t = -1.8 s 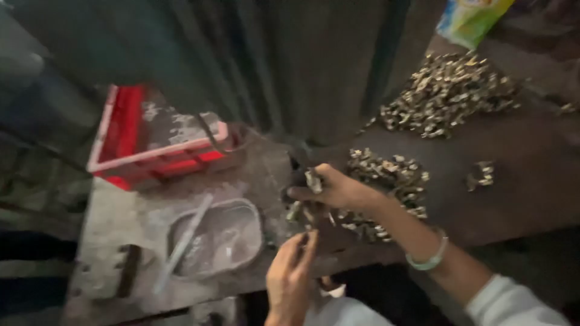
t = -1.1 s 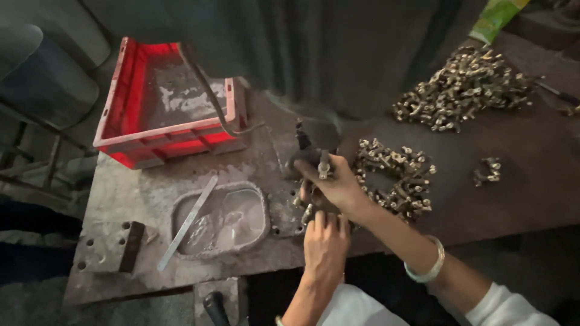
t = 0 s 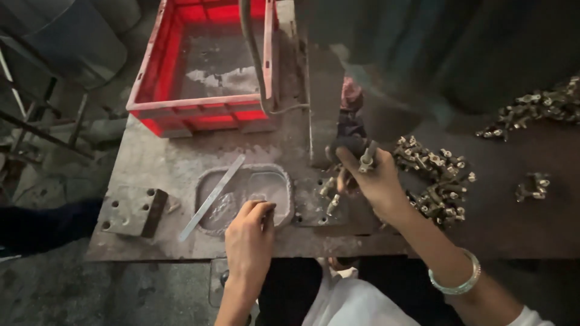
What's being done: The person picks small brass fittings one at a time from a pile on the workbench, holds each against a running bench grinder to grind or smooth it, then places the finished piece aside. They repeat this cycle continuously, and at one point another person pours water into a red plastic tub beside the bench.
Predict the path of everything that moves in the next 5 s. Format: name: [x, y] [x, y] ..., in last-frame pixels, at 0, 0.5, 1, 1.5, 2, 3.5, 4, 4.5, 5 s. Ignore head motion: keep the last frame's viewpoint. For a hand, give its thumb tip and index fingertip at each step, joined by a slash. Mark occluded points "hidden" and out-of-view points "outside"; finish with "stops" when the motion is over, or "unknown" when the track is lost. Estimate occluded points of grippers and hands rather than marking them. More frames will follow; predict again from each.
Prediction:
dark rag: [349, 148] [350, 147] [347, 150] [350, 148] [352, 145] [348, 148] [351, 146] [348, 151] [346, 181]
small brass fitting: [367, 158] [367, 159] [365, 160] [367, 158] [367, 157] [366, 160] [367, 158] [365, 163] [361, 188]
small brass fitting: [327, 187] [327, 187] [327, 187] [329, 184] [313, 203] [307, 193] [302, 205] [313, 207] [293, 181]
small brass fitting: [333, 206] [333, 206] [333, 206] [333, 206] [333, 206] [325, 239] [318, 264] stops
small paste-coated pin: hidden [278, 210] [324, 214] hidden hidden hidden [326, 244] stops
left hand: [271, 213]/[271, 205] [273, 215]/[274, 206] [323, 231]/[319, 220] [322, 197]/[319, 185] [315, 210]/[308, 195] [300, 196]/[299, 188] [300, 213]/[294, 194] [310, 215]/[299, 195] [319, 205]/[325, 182]
right hand: [339, 152]/[334, 156] [343, 150]/[340, 162] [342, 152]/[342, 163] [343, 148]/[338, 158] [343, 147]/[346, 166] [339, 154]/[333, 154] [340, 151]/[335, 155] [339, 158]/[333, 157] [349, 192]/[345, 187]

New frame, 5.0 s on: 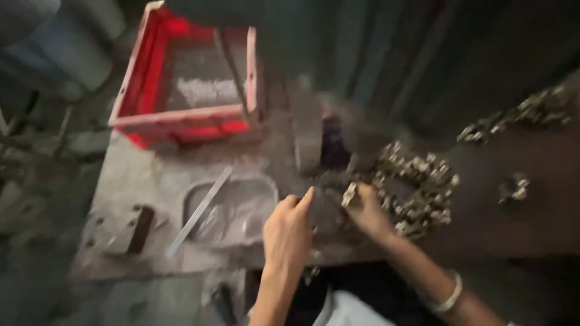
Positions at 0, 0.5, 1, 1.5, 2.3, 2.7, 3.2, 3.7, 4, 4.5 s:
dark rag: [335, 188] [371, 252] [378, 251] [362, 267] [389, 258] [386, 248] [449, 248] [552, 158] [441, 154] [464, 165]
small brass fitting: [350, 195] [309, 206] stops
small brass fitting: [279, 193] [261, 169] hidden hidden hidden hidden hidden hidden hidden hidden
small brass fitting: [311, 274] [322, 282] [330, 287] [335, 290] [379, 251] [375, 242] [446, 214] [516, 187] [556, 172] [556, 172]
left hand: [307, 216]/[312, 193] [251, 202]/[235, 173] [331, 292]/[329, 280] [334, 298]/[329, 290] [318, 278]/[322, 266] [304, 253]/[309, 236] [370, 250]/[380, 239] [364, 260]/[368, 252] [375, 273]/[382, 264] [381, 270]/[384, 259]
right hand: [338, 200]/[334, 195] [372, 285]/[378, 275] [375, 283]/[373, 269] [365, 292]/[370, 284] [375, 259]/[371, 259] [371, 253]/[368, 249] [425, 245]/[423, 237] [521, 169]/[533, 170] [426, 153]/[434, 155] [443, 164]/[446, 164]

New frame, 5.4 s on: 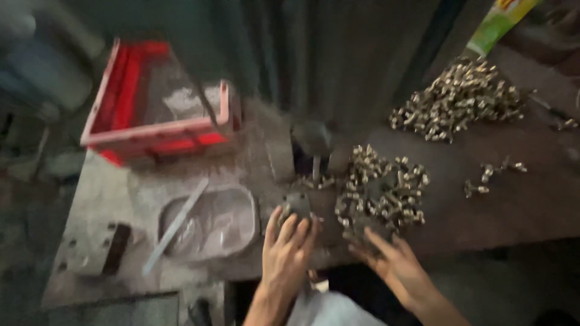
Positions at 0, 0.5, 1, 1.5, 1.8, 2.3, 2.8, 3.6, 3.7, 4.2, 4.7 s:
dark rag: [370, 231] [340, 237] [359, 240] [306, 239] [291, 229] [319, 199] [327, 182] [328, 182] [329, 176] [330, 168] [327, 165]
small brass fitting: hidden [348, 240] [351, 238] [302, 228] [275, 230] [299, 196] [310, 173] [310, 175] [311, 170] [315, 170] [311, 167]
small brass fitting: hidden hidden hidden hidden hidden hidden hidden hidden hidden [333, 227] [314, 223]
small paste-coated pin: hidden hidden hidden hidden [251, 228] hidden hidden hidden hidden hidden [325, 204]
left hand: [308, 249]/[313, 218] [327, 239]/[333, 220] [259, 230]/[261, 220] [237, 233]/[240, 225] [235, 230]/[240, 223] [286, 218]/[285, 197] [322, 234]/[319, 212] [386, 188]/[387, 173] [382, 197]/[371, 175] [323, 239]/[321, 221] [299, 220]/[300, 203]
right hand: [371, 233]/[358, 229] [350, 241]/[335, 235] [357, 242]/[348, 241] [311, 228]/[300, 231] [282, 238]/[278, 237] [313, 218]/[306, 204] [310, 188]/[304, 182] [318, 188]/[318, 177] [324, 187]/[332, 171] [322, 182]/[312, 177] [319, 180]/[308, 170]

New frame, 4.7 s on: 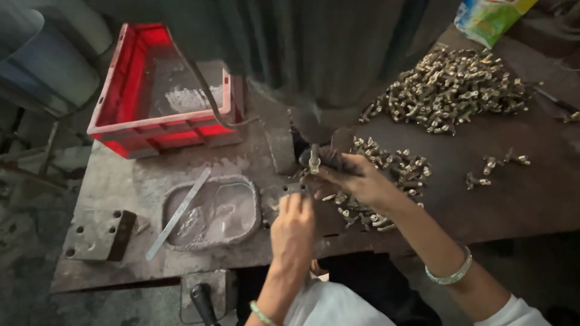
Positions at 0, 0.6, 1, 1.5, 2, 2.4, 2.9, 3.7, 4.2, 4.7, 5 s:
dark rag: [330, 158] [334, 167] [332, 168] [331, 170] [327, 170] [328, 169] [327, 168] [326, 196] [312, 203] [338, 176] [338, 170]
small brass fitting: [275, 205] [275, 205] [275, 205] [275, 205] [275, 205] [276, 201] [275, 217] [244, 179] [224, 154] hidden hidden
small brass fitting: [314, 160] [317, 162] [307, 164] [303, 166] [299, 166] [302, 164] [305, 164] [304, 196] [271, 195] stops
small brass fitting: [315, 214] [295, 210] [282, 207] [282, 207] [282, 207] [282, 207] [282, 207] [282, 207] [282, 207] [313, 167] [317, 169]
small paste-coated pin: [328, 197] [292, 208] [267, 215] [235, 224] [280, 224] hidden hidden hidden hidden hidden hidden
left hand: [302, 213]/[303, 196] [322, 226]/[322, 196] [228, 222]/[227, 212] [237, 226]/[236, 217] [282, 238]/[278, 231] [274, 213]/[270, 205] [267, 225]/[263, 210] [263, 189]/[265, 170] [209, 196]/[209, 183] [312, 182]/[304, 160] [301, 196]/[301, 180]
right hand: [322, 173]/[311, 164] [323, 179]/[319, 173] [319, 176]/[313, 173] [319, 179]/[314, 174] [314, 178]/[305, 173] [315, 175]/[307, 167] [315, 178]/[307, 170] [317, 207]/[313, 196] [331, 230]/[314, 214] [323, 189]/[317, 177] [327, 178]/[320, 175]

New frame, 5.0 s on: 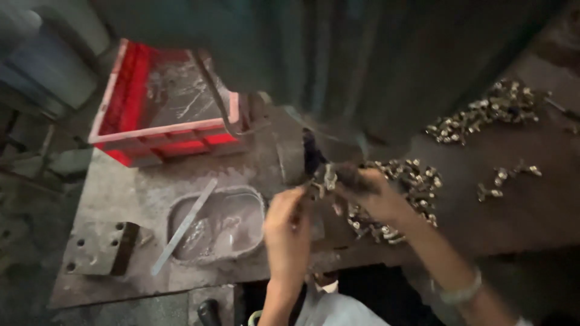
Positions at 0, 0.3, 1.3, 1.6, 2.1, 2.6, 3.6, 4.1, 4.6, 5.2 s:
small brass fitting: [282, 204] [282, 204] [282, 204] [282, 204] [282, 204] [282, 204] [282, 204] [287, 196] [285, 219] [307, 236]
left hand: [314, 205]/[314, 189] [344, 199]/[348, 188] [305, 251]/[312, 219] [315, 224]/[318, 202] [340, 211]/[344, 195] [314, 255]/[321, 240] [290, 243]/[284, 233] [287, 208]/[279, 191] [286, 226]/[277, 208] [304, 246]/[295, 227]
right hand: [337, 186]/[330, 183] [337, 186]/[326, 181] [333, 187]/[327, 184] [330, 186]/[321, 183] stops

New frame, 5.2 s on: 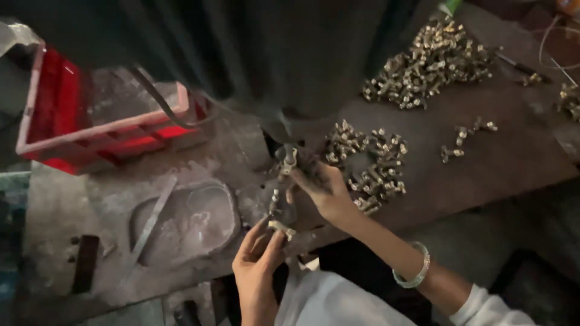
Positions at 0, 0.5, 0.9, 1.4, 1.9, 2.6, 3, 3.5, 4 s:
dark rag: [305, 164] [307, 158] [305, 159] [308, 160] [304, 157] [312, 196] [315, 258] [300, 184] [307, 172]
small brass fitting: [282, 228] [286, 228] [285, 232] [287, 234] [288, 243] hidden hidden hidden hidden
small brass fitting: [288, 160] [286, 155] [286, 156] [292, 155] [289, 154] [297, 197] [253, 196] stops
small brass fitting: [274, 201] [274, 201] [274, 201] [274, 201] [274, 201] [274, 201] [274, 201] [282, 185] [288, 166]
left hand: [280, 238]/[270, 220] [282, 236]/[275, 218] [282, 238]/[274, 220] [283, 244]/[273, 226] [284, 247]/[275, 230] [253, 204]/[252, 181] [266, 266]/[271, 258] [280, 203]/[272, 182] [291, 179]/[280, 157]
right hand: [294, 172]/[286, 170] [293, 169]/[283, 163] [293, 168]/[284, 165] [297, 168]/[286, 160] [291, 167]/[283, 160] [306, 201]/[300, 185] [311, 262]/[300, 254] [298, 204]/[288, 194] [302, 186]/[295, 178]

